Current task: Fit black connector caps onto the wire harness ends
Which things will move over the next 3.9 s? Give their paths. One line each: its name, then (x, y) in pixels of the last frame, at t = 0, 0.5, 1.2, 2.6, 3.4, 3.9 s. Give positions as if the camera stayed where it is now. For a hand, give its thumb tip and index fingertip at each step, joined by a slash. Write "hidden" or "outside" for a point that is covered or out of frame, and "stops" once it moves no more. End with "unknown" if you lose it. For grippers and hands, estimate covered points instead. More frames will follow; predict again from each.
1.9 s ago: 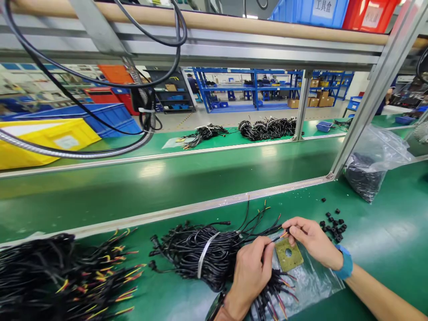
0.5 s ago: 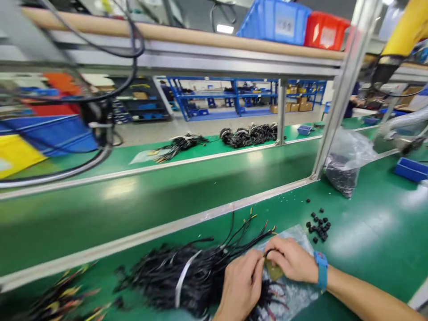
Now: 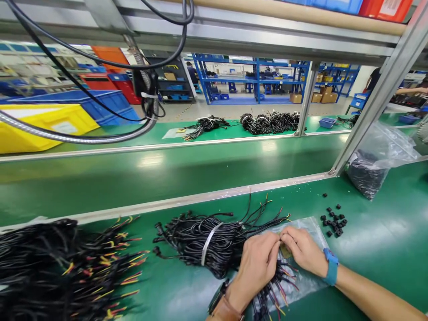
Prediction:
left hand: (277, 243)/(279, 252) (276, 242)/(278, 250) (275, 242)/(277, 247) (275, 242)/(276, 250) (268, 245)/(272, 255) (271, 239)/(275, 246)
right hand: (282, 236)/(283, 248) (284, 242)/(284, 245) (285, 241)/(284, 242) (282, 245)/(280, 243) (282, 245)/(279, 248) (281, 241)/(279, 240)

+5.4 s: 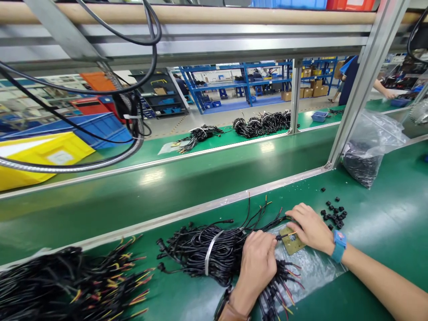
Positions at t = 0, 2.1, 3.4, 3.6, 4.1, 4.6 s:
left hand: (273, 240)/(275, 251) (276, 235)/(277, 222) (273, 240)/(280, 245) (274, 240)/(280, 243) stops
right hand: (290, 222)/(286, 218) outside (293, 212)/(290, 211) (294, 213)/(290, 212) (290, 230)/(288, 231) (288, 240)/(285, 239)

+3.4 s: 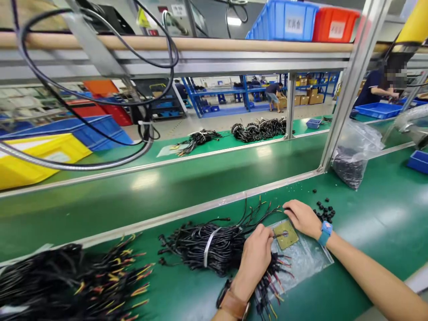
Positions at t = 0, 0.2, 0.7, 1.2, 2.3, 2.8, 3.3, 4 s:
left hand: (267, 237)/(273, 241) (267, 237)/(273, 240) (268, 234)/(272, 241) (265, 234)/(271, 238) (268, 235)/(271, 242) (271, 233)/(270, 238) (270, 227)/(266, 230) (267, 238)/(273, 236)
right hand: (286, 211)/(282, 210) (286, 212)/(283, 211) (282, 227)/(280, 228) (280, 236)/(277, 235) (285, 224)/(284, 223) (285, 222)/(283, 222) (285, 219)/(284, 220) (285, 218)/(283, 219)

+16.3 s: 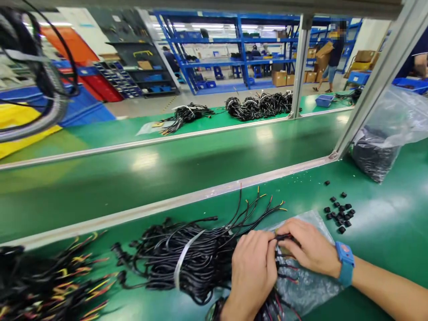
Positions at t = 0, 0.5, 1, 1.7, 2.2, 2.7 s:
left hand: (271, 240)/(276, 245) (272, 241)/(276, 252) (269, 239)/(274, 243) (269, 240)/(274, 252) (271, 245)/(275, 253) (266, 231)/(266, 230)
right hand: (283, 241)/(278, 240) (281, 242)/(277, 245) (281, 240)/(276, 237) (282, 245)/(278, 246) (290, 227)/(289, 222) (332, 210)/(323, 209)

